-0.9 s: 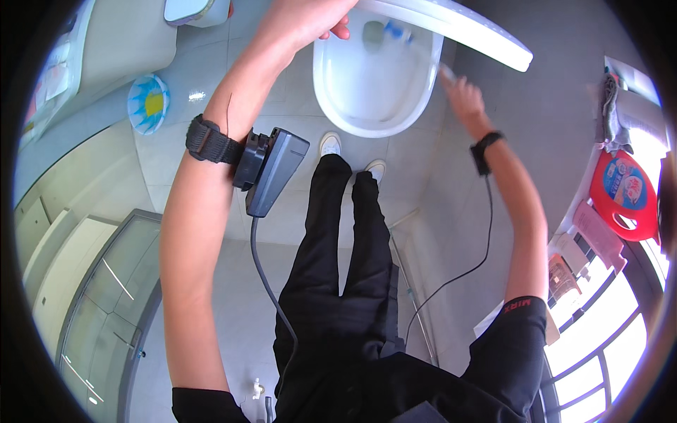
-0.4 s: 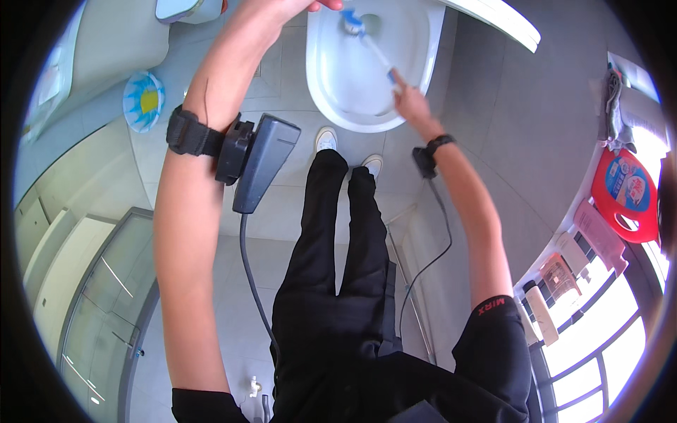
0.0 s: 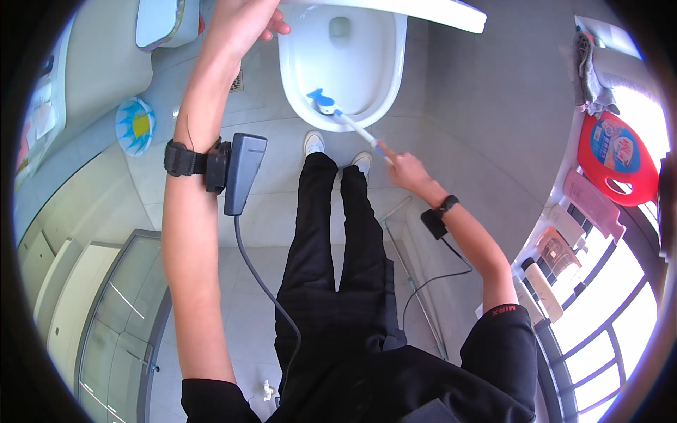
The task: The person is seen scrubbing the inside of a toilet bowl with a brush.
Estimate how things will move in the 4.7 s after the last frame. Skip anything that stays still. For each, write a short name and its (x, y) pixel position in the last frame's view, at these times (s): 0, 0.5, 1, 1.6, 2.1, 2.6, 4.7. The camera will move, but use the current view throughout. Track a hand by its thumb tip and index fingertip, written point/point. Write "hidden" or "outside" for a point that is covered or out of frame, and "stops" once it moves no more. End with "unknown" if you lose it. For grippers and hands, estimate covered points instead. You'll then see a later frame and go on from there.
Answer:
blue and white toilet brush: (352, 125) hidden hidden hidden (409, 162) (442, 167) outside
white toilet lid with seat: (397, 6) (377, 36) (361, 55) (354, 66) (355, 64) (344, 60) (343, 58)
left hand: outside/(285, 17) (315, 20)/(293, 58) (300, 64)/(295, 95) (296, 98)/(292, 123) (293, 96)/(294, 118) (303, 115)/(302, 116) (244, 233)/(257, 227)
right hand: (392, 162)/(380, 135) (421, 52)/(412, 32) (334, 111)/(336, 97) (391, 138)/(391, 115) (418, 214)/(427, 193) (432, 206)/(437, 194) outside

